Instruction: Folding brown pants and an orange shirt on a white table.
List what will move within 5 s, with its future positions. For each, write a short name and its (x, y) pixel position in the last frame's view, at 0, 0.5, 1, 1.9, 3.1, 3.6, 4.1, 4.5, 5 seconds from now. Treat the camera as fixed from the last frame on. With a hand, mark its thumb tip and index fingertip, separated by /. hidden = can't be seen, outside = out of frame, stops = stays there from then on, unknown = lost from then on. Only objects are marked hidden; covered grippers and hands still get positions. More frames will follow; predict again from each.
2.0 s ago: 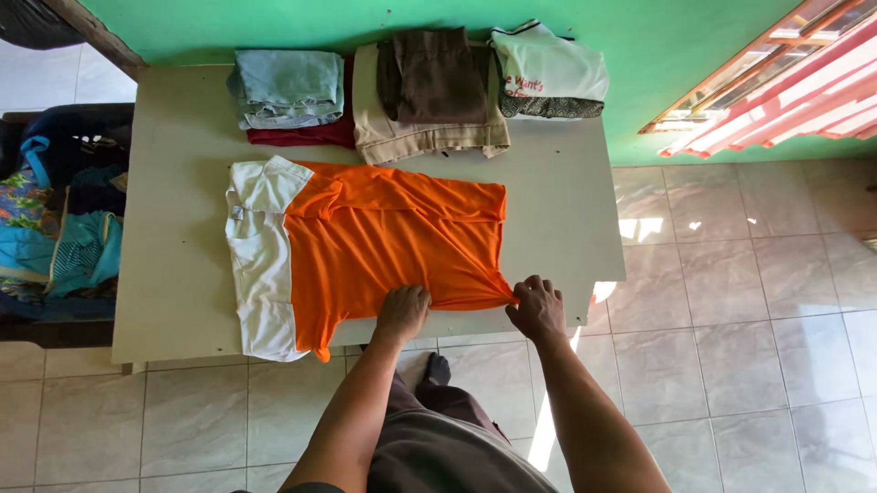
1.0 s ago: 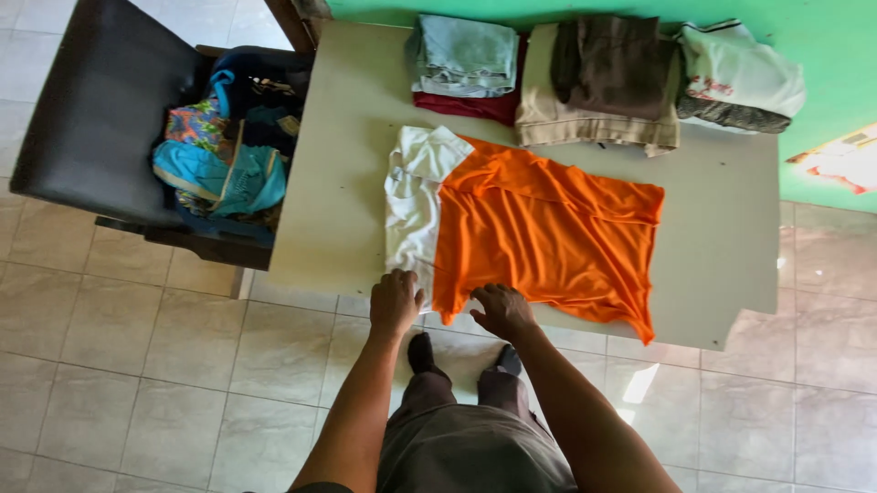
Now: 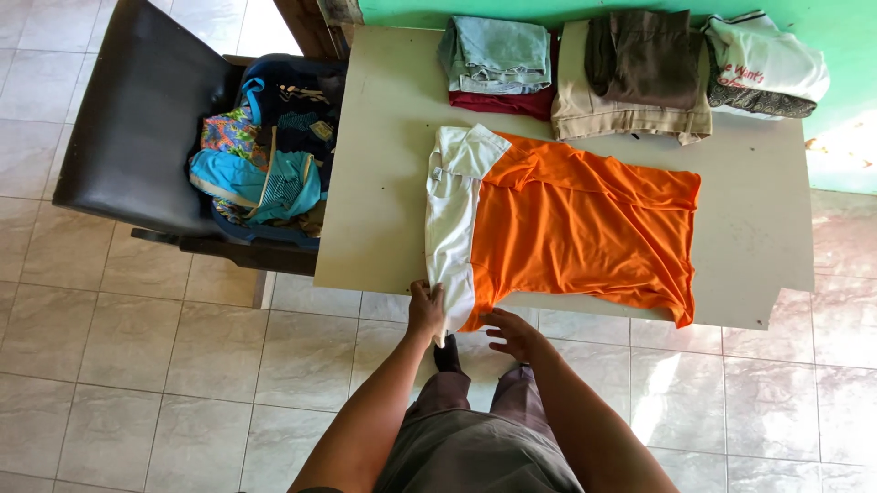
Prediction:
orange and white shirt: (559, 226) (562, 234) (561, 229) (567, 218) (571, 205) (569, 208) (576, 199) (570, 196) (564, 192)
left hand: (440, 284)/(427, 282) (440, 259)/(445, 257) (474, 290)/(466, 233) (476, 215)/(474, 209) (602, 240)/(597, 236) (602, 233)/(593, 228) (577, 227)/(571, 197) (487, 218)/(469, 194) (466, 187)/(461, 183)
right hand: (488, 315)/(486, 310) (503, 278)/(498, 281) (495, 254)/(487, 250) (580, 284)/(586, 280) (632, 280)/(631, 262) (686, 270)/(679, 270) (679, 240)/(691, 223) (567, 211)/(569, 199) (477, 195)/(471, 169)

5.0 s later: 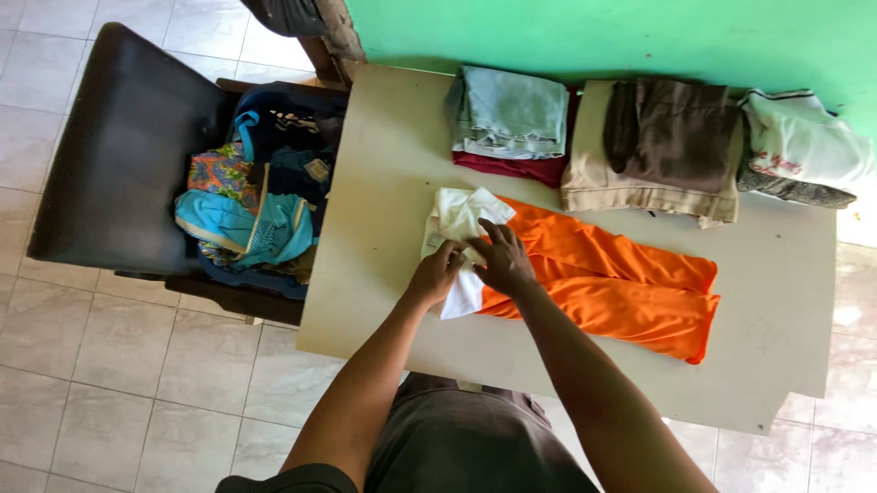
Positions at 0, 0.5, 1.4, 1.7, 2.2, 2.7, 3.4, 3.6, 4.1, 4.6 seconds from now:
orange and white shirt: (569, 274) (563, 274) (562, 271) (565, 272) (565, 272) (561, 268) (565, 269) (565, 270) (554, 271) (544, 268)
left hand: (463, 257)/(459, 249) (447, 278)/(440, 278) (470, 246)/(464, 233) (462, 243)/(464, 235) (458, 270)/(466, 271) (453, 281)/(450, 277) (446, 267)/(436, 237) (439, 282)/(428, 243) (494, 285)/(495, 245) (627, 340)/(642, 304)
right hand: (475, 267)/(469, 239) (484, 230)/(485, 217) (496, 257)/(489, 234) (504, 239)/(500, 237) (503, 240)/(523, 225) (512, 274)/(531, 273) (514, 262)/(528, 257) (500, 278)/(506, 268) (554, 284)/(561, 280) (680, 286)/(692, 282)

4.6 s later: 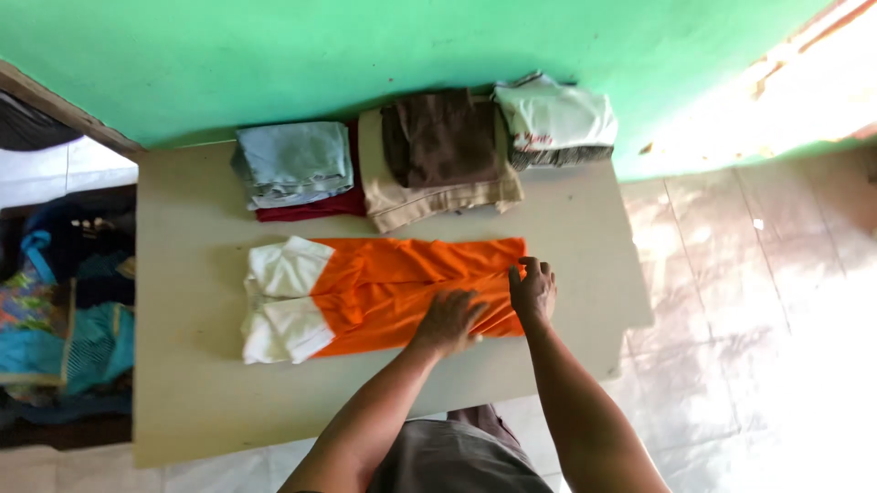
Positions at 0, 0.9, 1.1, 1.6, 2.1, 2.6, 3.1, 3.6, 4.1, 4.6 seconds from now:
orange and white shirt: (391, 294) (415, 289) (416, 290) (422, 293) (421, 292) (405, 298) (391, 300) (382, 297) (392, 296) (395, 296)
left hand: (481, 334)/(483, 296) (557, 328)/(554, 320) (563, 331)/(557, 314) (559, 317)/(558, 312) (526, 317)/(515, 305) (484, 340)/(471, 322) (453, 343)/(440, 319) (452, 318)/(432, 302) (498, 323)/(479, 309) (500, 331)/(495, 324)
right hand: (511, 269)/(521, 261) (539, 227)/(544, 225) (537, 238)/(542, 230) (541, 243)/(542, 232) (525, 236)/(524, 226) (488, 239)/(488, 227) (448, 245)/(450, 236) (487, 265)/(499, 256) (485, 262)/(494, 258) (488, 253)/(490, 256)

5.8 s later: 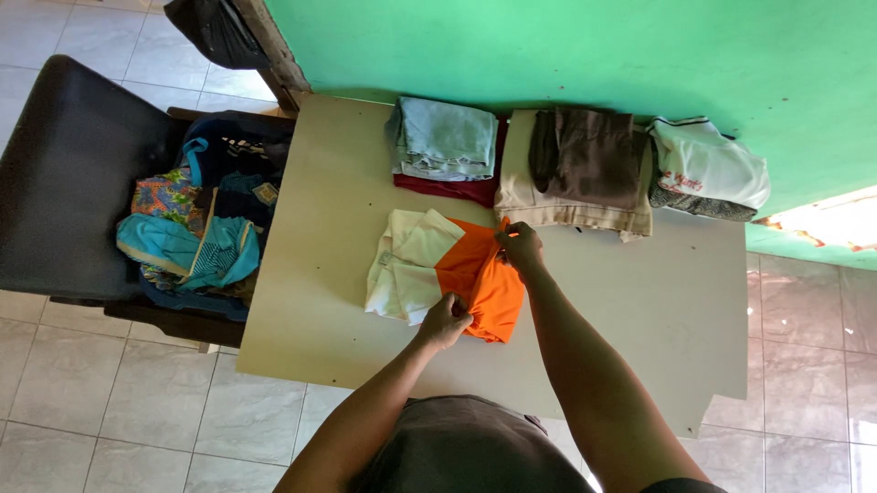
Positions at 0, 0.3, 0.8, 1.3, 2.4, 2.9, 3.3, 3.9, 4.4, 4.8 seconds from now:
orange and white shirt: (447, 274) (446, 277) (449, 267) (448, 262) (444, 266) (419, 258) (416, 266) (419, 263) (419, 267) (457, 272)
left hand: (470, 315)/(461, 307) (459, 320)/(450, 313) (457, 307)/(445, 301) (481, 323)/(488, 304) (500, 314)/(494, 306) (429, 293)/(424, 290) (384, 292)/(381, 285) (401, 327)/(415, 294) (397, 279)/(387, 246) (456, 296)/(460, 262)
right hand: (497, 233)/(503, 231) (477, 240)/(485, 238) (483, 241)/(488, 240) (510, 262)/(529, 248) (507, 232)/(512, 227) (439, 210)/(448, 195) (408, 219)/(422, 201) (417, 242)/(423, 212) (427, 234)/(450, 218) (492, 265)/(500, 269)

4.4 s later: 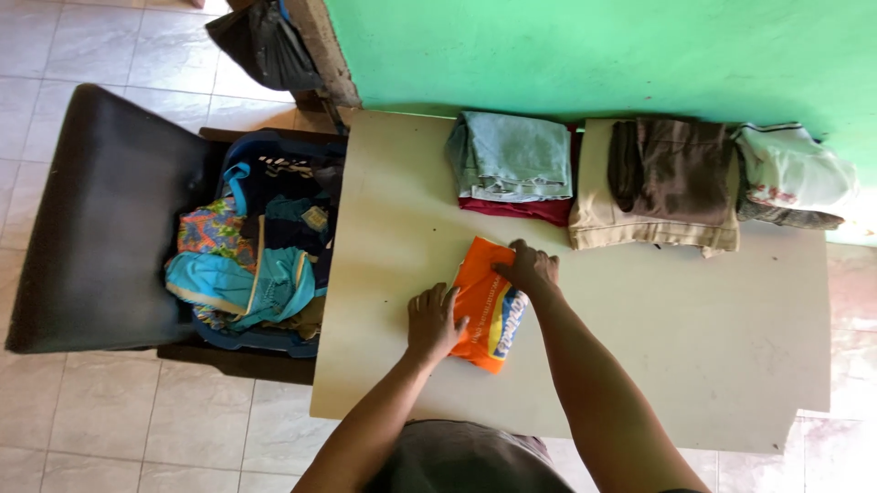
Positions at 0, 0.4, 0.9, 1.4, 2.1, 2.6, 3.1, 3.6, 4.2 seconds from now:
orange and white shirt: (488, 304) (525, 305) (631, 321) (659, 318) (627, 324) (626, 330) (712, 302) (808, 237) (821, 174)
left hand: (467, 319)/(455, 286) (533, 335)/(538, 300) (671, 346)/(675, 316) (637, 315)/(619, 301) (596, 309)/(567, 304) (599, 322)/(586, 307) (688, 285)/(670, 269) (785, 212)/(761, 198) (820, 173)/(817, 137)
right hand: (492, 267)/(512, 247) (557, 293)/(561, 294) (695, 308)/(665, 322) (747, 318)/(693, 312) (664, 330)/(672, 316) (675, 329)/(683, 307) (763, 299)/(780, 275) (866, 234)/outside (840, 178)/(862, 154)

